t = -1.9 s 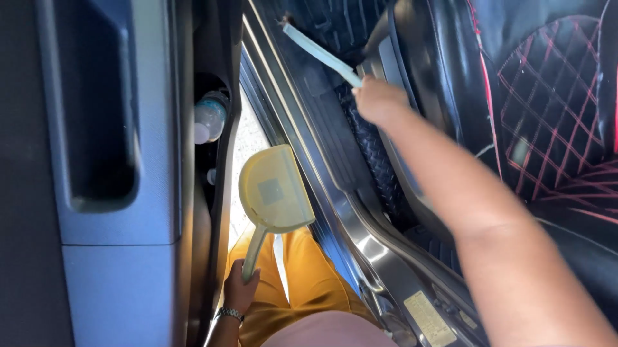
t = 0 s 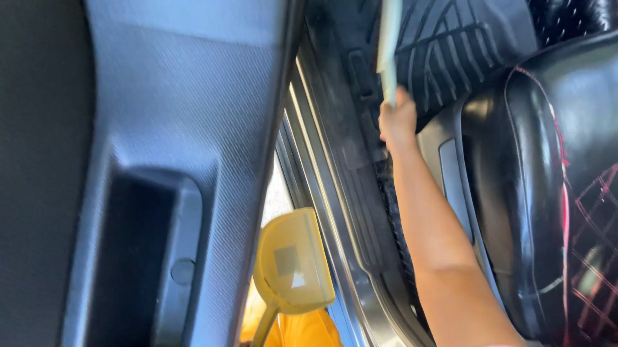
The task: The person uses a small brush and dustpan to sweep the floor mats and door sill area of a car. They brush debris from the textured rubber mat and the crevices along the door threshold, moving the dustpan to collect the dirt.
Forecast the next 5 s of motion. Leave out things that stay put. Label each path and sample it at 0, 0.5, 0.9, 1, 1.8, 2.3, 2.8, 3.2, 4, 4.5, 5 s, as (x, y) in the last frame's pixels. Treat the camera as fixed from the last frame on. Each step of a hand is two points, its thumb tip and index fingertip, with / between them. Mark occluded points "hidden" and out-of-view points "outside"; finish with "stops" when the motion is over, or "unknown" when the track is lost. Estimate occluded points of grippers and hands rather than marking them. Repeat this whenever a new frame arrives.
pale green hand brush: (388, 53) (372, 49) (317, 122) (317, 148) (295, 81) (302, 70) (306, 93) (296, 110) (304, 126) (315, 177) (313, 228)
yellowish plastic dustpan: hidden hidden hidden (294, 262) (260, 245) (268, 256) (283, 243) (282, 239) (273, 246) (256, 265) (249, 279)
right hand: (387, 101)/(394, 92) (383, 90)/(386, 78) (351, 151)/(345, 141) (358, 184)/(344, 163) (306, 129)/(304, 115) (316, 117)/(302, 100) (321, 138)/(322, 122) (319, 145)/(315, 128) (320, 177)/(323, 161) (321, 240)/(328, 221) (322, 296)/(329, 276)

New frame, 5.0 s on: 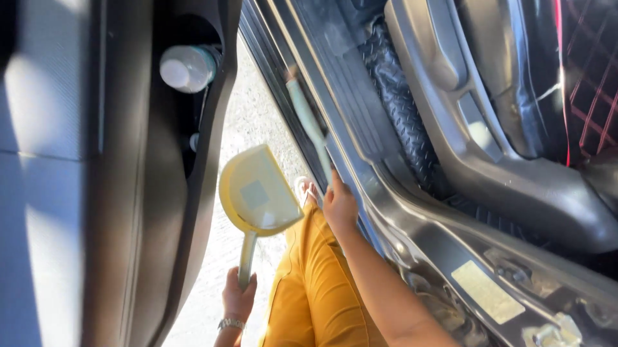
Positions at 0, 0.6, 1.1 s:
pale green hand brush: (310, 125) (323, 170) (352, 180)
right hand: (330, 191)/(334, 172) (338, 232)/(345, 213) (346, 247)/(356, 224)

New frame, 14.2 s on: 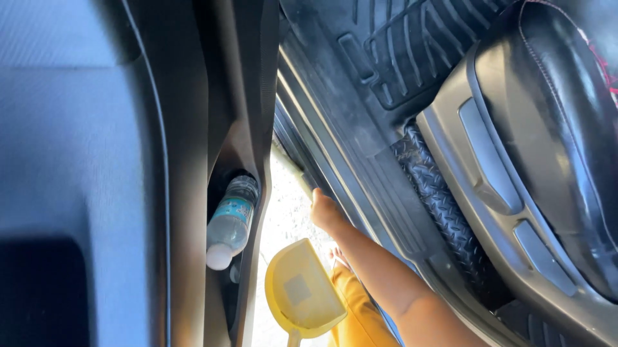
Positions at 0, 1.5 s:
pale green hand brush: (295, 172) (362, 257)
right hand: (317, 203)/(318, 197) (374, 310)/(376, 299)

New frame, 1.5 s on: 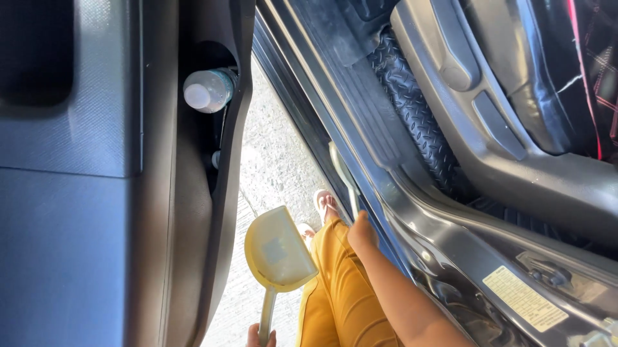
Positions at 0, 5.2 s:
pale green hand brush: (345, 178) (285, 83)
right hand: (356, 226)/(358, 218) (301, 104)/(302, 115)

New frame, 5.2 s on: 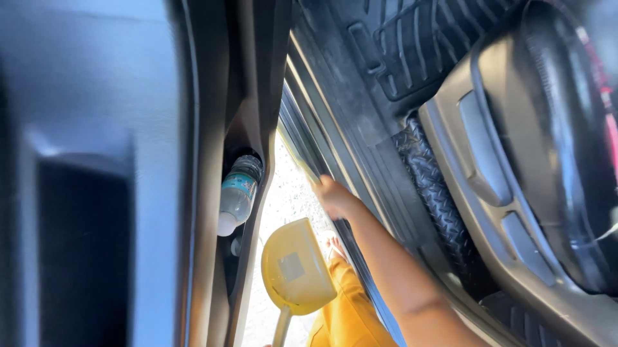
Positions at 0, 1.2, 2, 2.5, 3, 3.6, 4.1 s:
pale green hand brush: (302, 162) (429, 5) (406, 22) (400, 21) (365, 79) (345, 184) (363, 196)
right hand: (317, 186)/(317, 193) (401, 64)/(421, 49) (398, 66)/(403, 60) (397, 78)/(397, 67) (391, 134)/(374, 118) (391, 235)/(383, 211) (388, 258)/(390, 232)

